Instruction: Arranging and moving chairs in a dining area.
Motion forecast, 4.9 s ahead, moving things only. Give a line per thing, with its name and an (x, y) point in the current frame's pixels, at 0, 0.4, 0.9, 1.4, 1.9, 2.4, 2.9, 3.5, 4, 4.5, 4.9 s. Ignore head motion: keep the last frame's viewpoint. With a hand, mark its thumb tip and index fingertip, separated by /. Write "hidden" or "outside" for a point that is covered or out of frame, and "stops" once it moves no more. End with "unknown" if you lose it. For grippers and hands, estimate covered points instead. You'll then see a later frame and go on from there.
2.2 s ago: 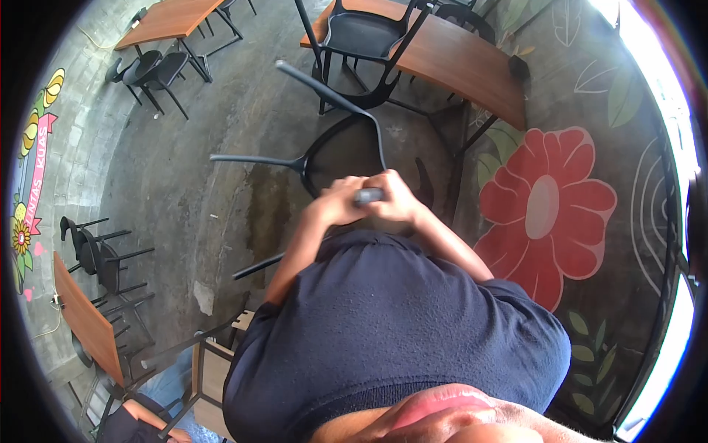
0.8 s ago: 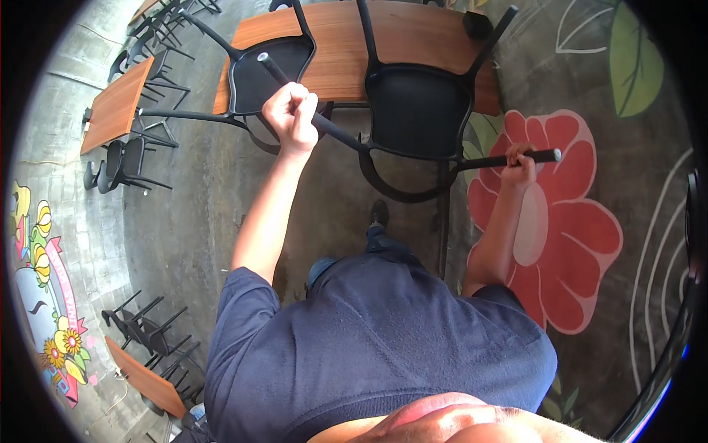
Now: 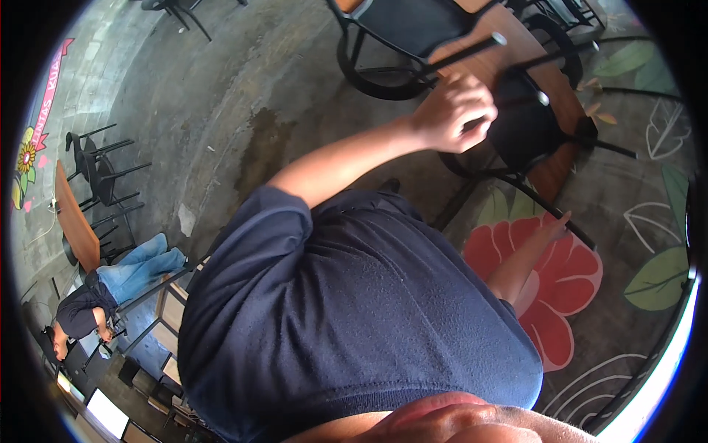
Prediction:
black plastic chair: hidden hidden hidden hidden outside outside outside outside (463, 4) outside outside
left hand: (485, 121)/(485, 119) (222, 120)/(224, 119) (160, 42)/(162, 41) outside outside outside unknown
right hand: (569, 212)/(563, 215) (342, 111)/(343, 115) (177, 10)/(188, 13) outside outside outside unknown

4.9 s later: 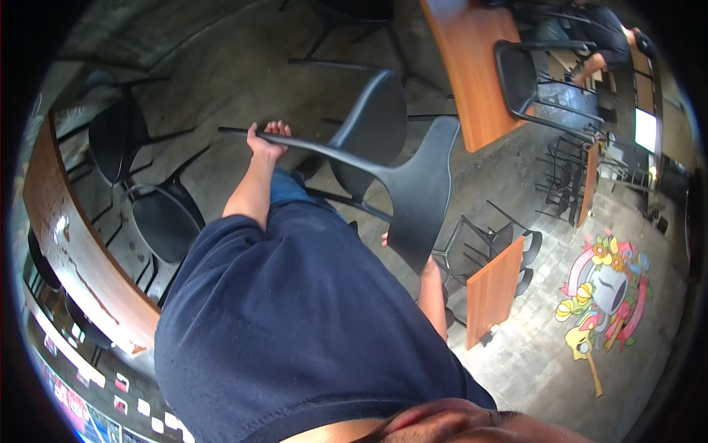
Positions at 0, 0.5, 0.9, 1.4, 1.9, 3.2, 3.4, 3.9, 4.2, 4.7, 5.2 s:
black plastic chair: (373, 135) (398, 184) (414, 186) (454, 161) (468, 103) (474, 89) stops
black plastic chair: (356, 10) (356, 10) (356, 10) (356, 10) (356, 10) (356, 10) outside (352, 2) outside (300, 36) outside
left hand: (255, 125)/(269, 125) (380, 170)/(374, 171) (408, 215)/(412, 206) (402, 23)/(398, 49) (479, 31)/(467, 45) (156, 71)/(158, 72) (178, 71)/(181, 73) (158, 50)/(163, 50) (201, 14)/(205, 20) outside (266, 36)/(272, 35)
right hand: (411, 238)/(394, 227) (439, 259)/(439, 262) (396, 195)/(400, 207) (522, 235)/(513, 245) (507, 183)/(499, 189) (333, 18)/(344, 21) outside/(312, 7) outside/(302, 10) (304, 1)/(301, 8) (294, 124)/(284, 124) outside

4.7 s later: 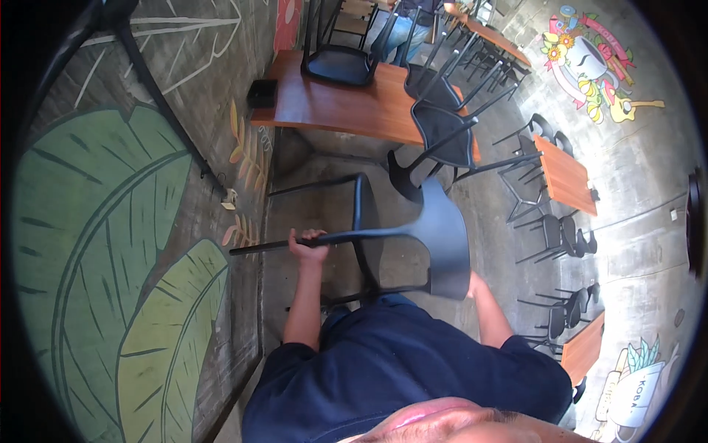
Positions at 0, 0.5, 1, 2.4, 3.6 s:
black plastic chair: (371, 233) (363, 235) (350, 203) (340, 104) hidden
left hand: (290, 232)/(302, 236) (400, 258)/(401, 254) (235, 267)/(212, 266) (251, 74)/(248, 82) (473, 336)/(472, 337)
right hand: (447, 268)/(437, 274) (353, 269)/(353, 238) (389, 186)/(407, 197) (411, 102)/(396, 110) (399, 370)/(390, 372)

